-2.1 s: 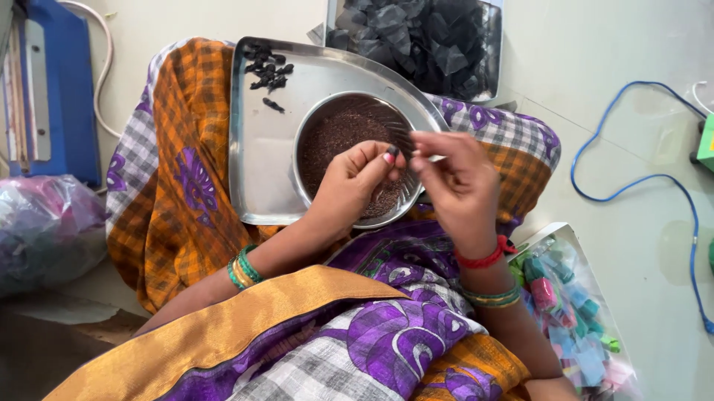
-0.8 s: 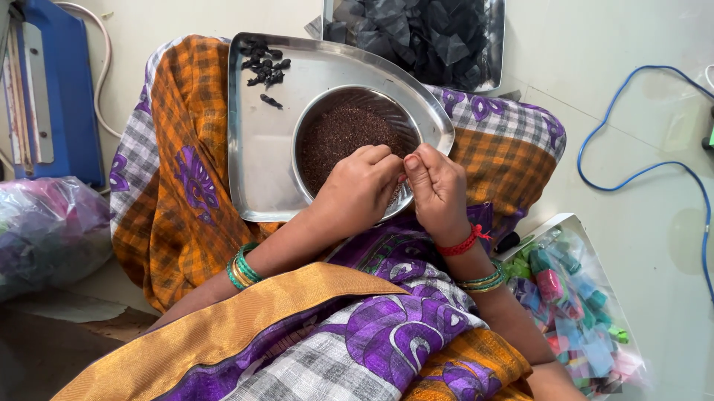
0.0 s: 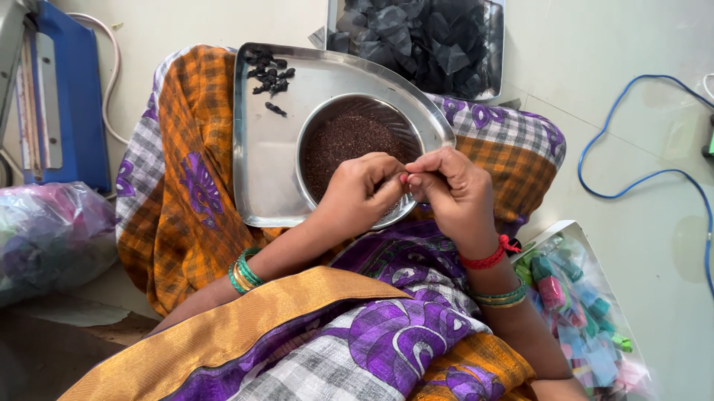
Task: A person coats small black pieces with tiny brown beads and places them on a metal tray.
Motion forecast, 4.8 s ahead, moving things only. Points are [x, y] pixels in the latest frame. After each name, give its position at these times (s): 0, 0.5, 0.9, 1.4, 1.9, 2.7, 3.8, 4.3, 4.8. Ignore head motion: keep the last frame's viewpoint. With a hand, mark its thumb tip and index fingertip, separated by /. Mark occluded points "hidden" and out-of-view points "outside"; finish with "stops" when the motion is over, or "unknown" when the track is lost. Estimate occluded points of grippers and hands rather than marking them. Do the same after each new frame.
small black fabric piece: [404, 170] [410, 169] [414, 168] hidden hidden [288, 89] stops
small black fabric piece: hidden hidden hidden hidden hidden [426, 124] [385, 147] [383, 149] [380, 138]
left hand: [401, 181]/[396, 180] [400, 184]/[397, 180] [404, 177]/[394, 181] [397, 179]/[392, 177] [270, 90]/[266, 94] [400, 132]/[380, 81] [374, 142]/[385, 134] [370, 147]/[385, 138] [364, 142]/[378, 132]
right hand: [414, 175]/[412, 170] [409, 164]/[410, 173] [446, 142]/[413, 168] [407, 154]/[410, 161] [484, 52]/[486, 56] [433, 116]/[449, 95] [406, 141]/[401, 133] [397, 133]/[385, 126] [394, 197]/[393, 188]

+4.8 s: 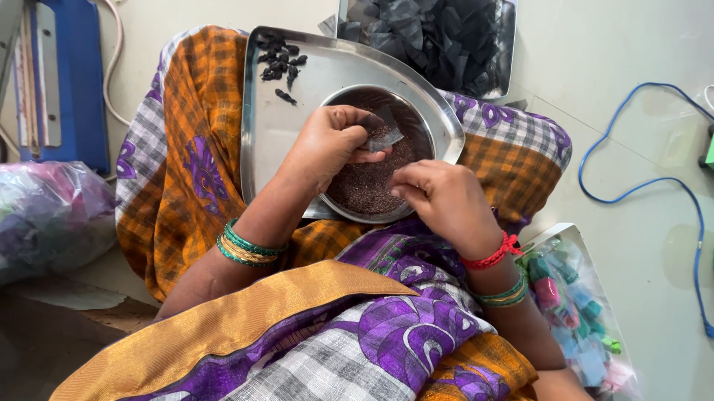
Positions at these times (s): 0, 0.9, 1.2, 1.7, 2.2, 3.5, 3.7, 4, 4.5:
small black fabric piece: [383, 130] [390, 154] [384, 154] [390, 158] [397, 153] [400, 132] [393, 119] [384, 99] [376, 100]
left hand: [366, 133]/[381, 124] [372, 150]/[388, 146] [374, 154]/[390, 151] [376, 157]/[389, 153] [389, 159]/[389, 144] [395, 142]/[406, 128] [386, 130]/[399, 119] [376, 110]/[390, 105] [368, 111]/[373, 119]
right hand: [395, 190]/[395, 181] [415, 173]/[393, 143] [395, 162]/[390, 151] [399, 167]/[392, 148] [404, 155]/[404, 151] [409, 133]/[420, 123] [402, 123]/[411, 115] [394, 111]/[399, 77] [391, 102]/[387, 69]

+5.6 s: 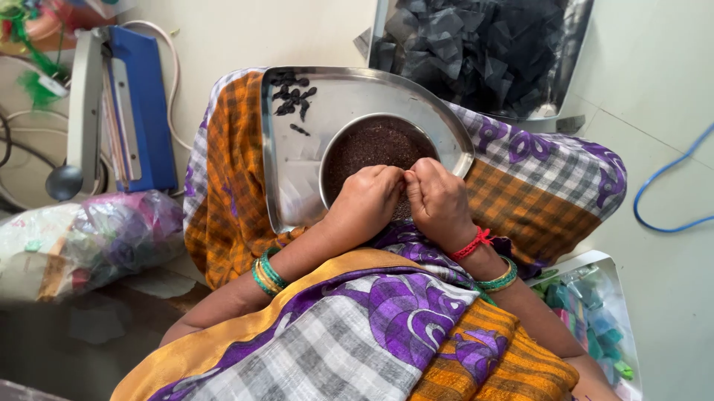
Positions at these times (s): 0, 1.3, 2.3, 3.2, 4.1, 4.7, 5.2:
small black fabric piece: hidden hidden hidden [368, 155] [384, 177] [385, 170] [389, 175]
left hand: [398, 185]/[396, 182] [394, 205]/[394, 198] [287, 116]/[273, 88] [360, 159]/[363, 137] [371, 173]/[381, 153] [370, 172]/[381, 153] [376, 174]/[386, 158]
right hand: [407, 171]/[417, 179] [401, 188]/[406, 190] [480, 76]/[483, 72] [399, 211]/[392, 205] [400, 171]/[385, 164] [435, 165]/[411, 159] [411, 168]/[404, 160]

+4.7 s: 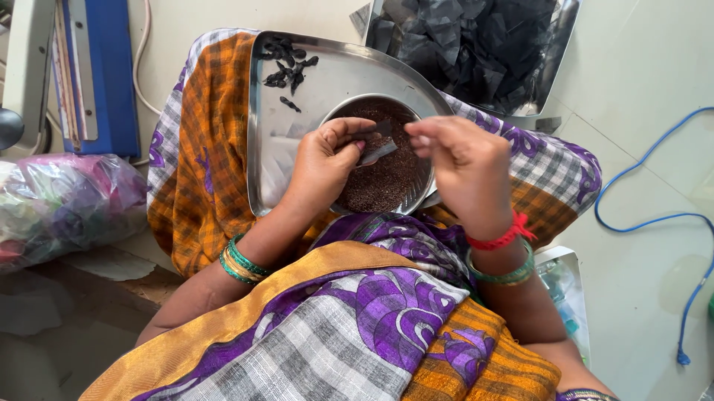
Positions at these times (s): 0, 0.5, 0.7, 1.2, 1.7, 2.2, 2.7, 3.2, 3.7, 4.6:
small black fabric piece: [376, 145] [381, 149] [377, 149] [383, 151] [392, 158] [397, 154] [394, 154] [397, 144] [394, 149] [384, 151]
left hand: [361, 146]/[373, 128] [367, 148]/[379, 132] [363, 147]/[375, 130] [370, 142]/[371, 138] [379, 150]/[387, 145] [378, 146]/[389, 139] [382, 158]/[385, 148] [390, 151]/[385, 131] [373, 153]/[359, 137] [382, 160]/[394, 151]
right hand: [431, 136]/[408, 128] [403, 142]/[397, 134] [396, 141]/[392, 131] [396, 142]/[402, 139] [408, 152]/[402, 146] [401, 163]/[407, 139] [405, 154]/[406, 149] [404, 140]/[403, 132] [405, 150]/[399, 144] [394, 154]/[401, 142]

